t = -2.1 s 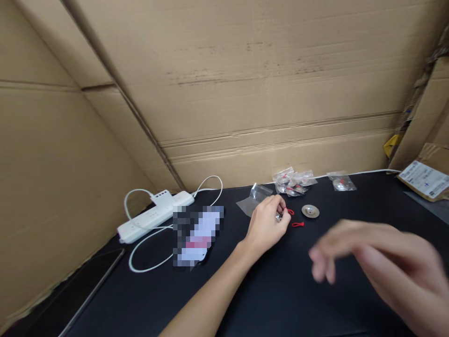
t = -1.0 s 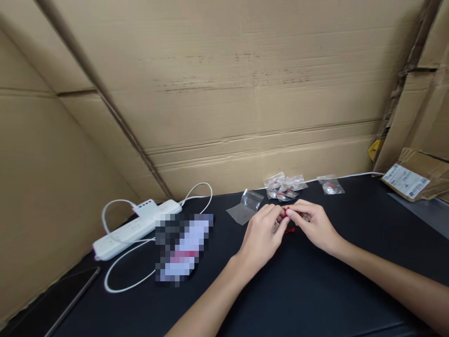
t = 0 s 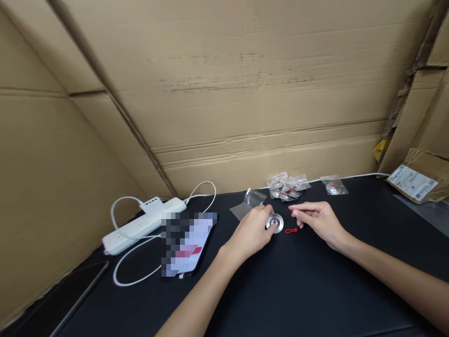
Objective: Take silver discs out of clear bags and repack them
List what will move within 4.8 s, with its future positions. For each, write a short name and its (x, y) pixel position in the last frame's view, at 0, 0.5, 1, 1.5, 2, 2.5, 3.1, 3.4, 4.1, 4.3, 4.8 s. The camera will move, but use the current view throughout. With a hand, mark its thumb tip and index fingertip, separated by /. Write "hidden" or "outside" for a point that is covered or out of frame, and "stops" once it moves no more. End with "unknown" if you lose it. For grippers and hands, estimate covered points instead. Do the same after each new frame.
silver disc: (275, 223) (283, 213) (290, 212) (293, 211) (293, 214) (292, 214) (293, 211) (294, 211) (272, 220) stops
red cord loop: (291, 209) (290, 213) (297, 213) (301, 211) (300, 211) (293, 213) (288, 213) (287, 211) hidden hidden hidden
red cord loop: (291, 230) (291, 230) (291, 230) (291, 230) (291, 230) (291, 230) (291, 230) (291, 230) (291, 231) (295, 216) (303, 214)
left hand: (274, 221)/(275, 222) (286, 216)/(288, 214) (293, 221)/(294, 214) (299, 223)/(299, 213) (293, 216)/(293, 213) (290, 216)/(291, 215) (289, 212)/(284, 212) (286, 208)/(285, 206) (270, 214)/(273, 220) (272, 215)/(274, 222) (273, 214)/(274, 215)
right hand: (293, 212)/(289, 210) (294, 215)/(288, 215) (295, 214)/(290, 214) (299, 212)/(294, 215) (293, 213)/(292, 213) (292, 217)/(292, 215) (290, 225)/(288, 203) (291, 223)/(289, 201) (292, 230)/(291, 233) (301, 214)/(300, 220) (304, 215)/(304, 219)

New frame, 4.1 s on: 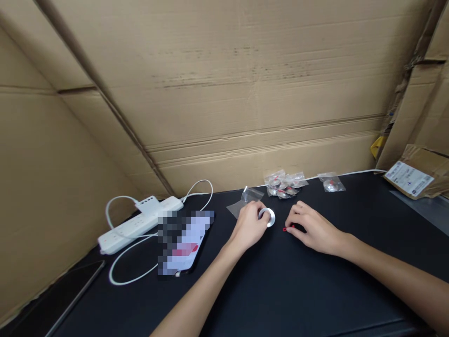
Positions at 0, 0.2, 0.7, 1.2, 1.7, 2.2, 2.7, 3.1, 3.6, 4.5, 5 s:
silver disc: (299, 216) (299, 216) (297, 217) (290, 209) (282, 204) (285, 204) (285, 206) (288, 210) (289, 210) (289, 213) (285, 207)
red cord loop: (288, 228) (291, 213) (299, 211) (292, 202) (287, 208) (291, 207) (294, 208) (295, 207) (296, 210) (287, 211) (280, 208)
left hand: (267, 212)/(269, 217) (268, 213)/(271, 219) (270, 211)/(271, 213) (288, 213)/(291, 211) (283, 208)/(285, 207) (287, 214)/(285, 207) (292, 216)/(294, 205) (291, 218)/(300, 205) (291, 216)/(298, 208) (290, 215)/(290, 210) (285, 210)/(282, 204)
right hand: (288, 227)/(288, 230) (297, 212)/(296, 217) (301, 212)/(301, 216) (295, 202)/(294, 205) (294, 210)/(286, 211) (294, 208)/(287, 208) (295, 209)/(290, 212) (296, 209)/(292, 212) (295, 211)/(292, 216) (288, 213)/(292, 211) (285, 220)/(284, 204)

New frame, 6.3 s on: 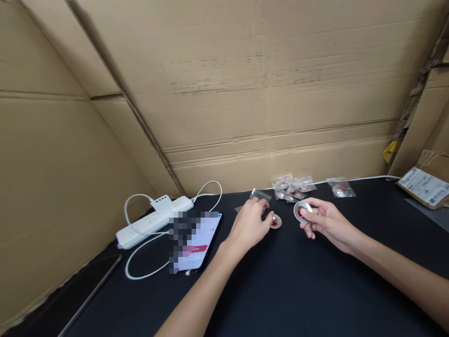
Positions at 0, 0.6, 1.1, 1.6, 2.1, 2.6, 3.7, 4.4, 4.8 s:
silver disc: (275, 222) (274, 220) (280, 215) (285, 217) (292, 213) (292, 212) (293, 214) (296, 212) (300, 215)
red cord loop: (274, 223) (272, 218) (279, 213) (286, 219) hidden hidden hidden hidden hidden
left hand: (272, 213)/(271, 212) (274, 220)/(274, 220) (286, 215)/(283, 215) (292, 212)/(289, 218) (299, 214)/(299, 217) (297, 211)/(296, 213) (293, 210)/(295, 211) (293, 209)/(291, 211) (296, 212)/(295, 215)
right hand: (301, 212)/(298, 212) (300, 212)/(298, 213) (301, 211)/(297, 213) (301, 209)/(299, 209) (298, 218)/(290, 207) (296, 219)/(290, 205) (296, 222)/(290, 207) (298, 221)/(295, 208) (299, 223)/(298, 214)

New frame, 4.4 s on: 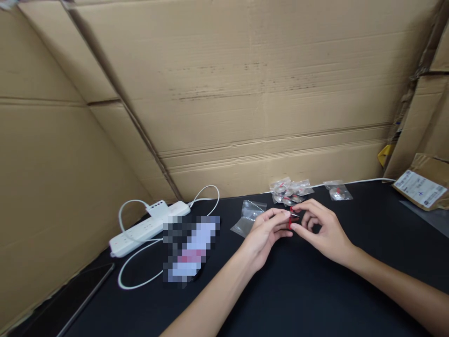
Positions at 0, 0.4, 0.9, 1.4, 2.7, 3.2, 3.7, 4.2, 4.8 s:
silver disc: (293, 216) (297, 219) (301, 221) (296, 216) (301, 205) (292, 218) stops
silver disc: (294, 215) (298, 218) (301, 221) (296, 216) (301, 205) (292, 218) stops
clear zip bag: (248, 218) (248, 218) (248, 218) (248, 218) (256, 214) (279, 235) (280, 232) (283, 225) (286, 218)
left hand: (291, 214)/(289, 216) (294, 217)/(292, 219) (297, 220)/(296, 224) (290, 212)/(297, 218) (262, 221)/(251, 222) (283, 220)/(281, 215) (287, 218)/(287, 213) (289, 214)/(291, 200) (295, 221)/(292, 213)
right hand: (295, 226)/(293, 212) (296, 227)/(296, 218) (302, 228)/(300, 223) (303, 226)/(299, 224) (305, 212)/(307, 213) (303, 222)/(300, 222) (302, 221)/(302, 223) stops

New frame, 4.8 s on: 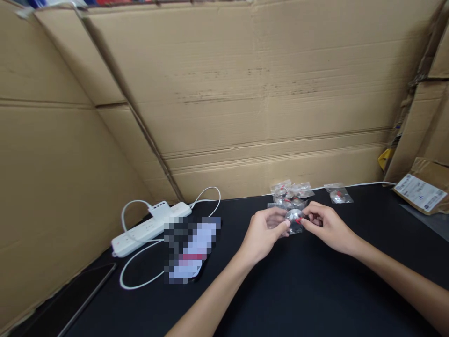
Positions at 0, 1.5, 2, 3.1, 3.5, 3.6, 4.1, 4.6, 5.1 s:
silver disc: (295, 218) (293, 230) (291, 236) (299, 233) (300, 238) (302, 238) (298, 231) (298, 237) (302, 250)
silver disc: (295, 218) (293, 230) (291, 236) (299, 233) (300, 238) (302, 238) (298, 231) (298, 237) (302, 250)
clear zip bag: (286, 220) (297, 236) (299, 241) (297, 230) (298, 233) (299, 232) (296, 229) (295, 235) (300, 244)
left hand: (295, 223)/(293, 216) (307, 238)/(307, 233) (312, 242)/(311, 236) (294, 217)/(295, 220) (289, 213)/(291, 211) (288, 212)/(290, 207) (283, 209)/(286, 215) (292, 217)/(290, 211) (298, 225)/(297, 232)
right hand: (301, 220)/(303, 224) (297, 229)/(297, 236) (300, 238)/(299, 244) (300, 214)/(301, 217) (304, 210)/(300, 207) (304, 209)/(300, 203) (305, 211)/(297, 210) (298, 220)/(299, 223) (297, 227)/(298, 231)

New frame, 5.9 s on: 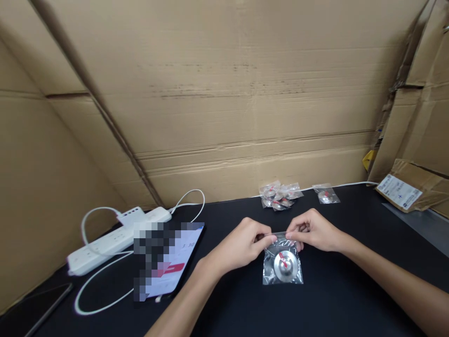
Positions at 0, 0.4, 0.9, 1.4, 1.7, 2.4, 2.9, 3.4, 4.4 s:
silver disc: (286, 266) (285, 258) (285, 236) (284, 227) (315, 188) (330, 195) (328, 193) stops
silver disc: (286, 266) (285, 258) (285, 236) (284, 227) (315, 188) (330, 195) (328, 193) stops
clear zip bag: (283, 259) (282, 252) (282, 232) (280, 223) (313, 184) (328, 193) (326, 189) stops
left hand: (277, 236)/(262, 252) (274, 232)/(264, 248) (274, 220)/(273, 230) (274, 214)/(274, 219) (276, 216)/(276, 220) (278, 223)/(278, 230) (279, 226)/(278, 232) stops
right hand: (286, 237)/(288, 241) (289, 232)/(292, 235) (289, 227)/(290, 226) (289, 228)/(292, 225) (319, 191)/(323, 191) (336, 192)/(340, 189) (327, 200)/(328, 198) (321, 200)/(321, 192) (325, 196)/(328, 194)

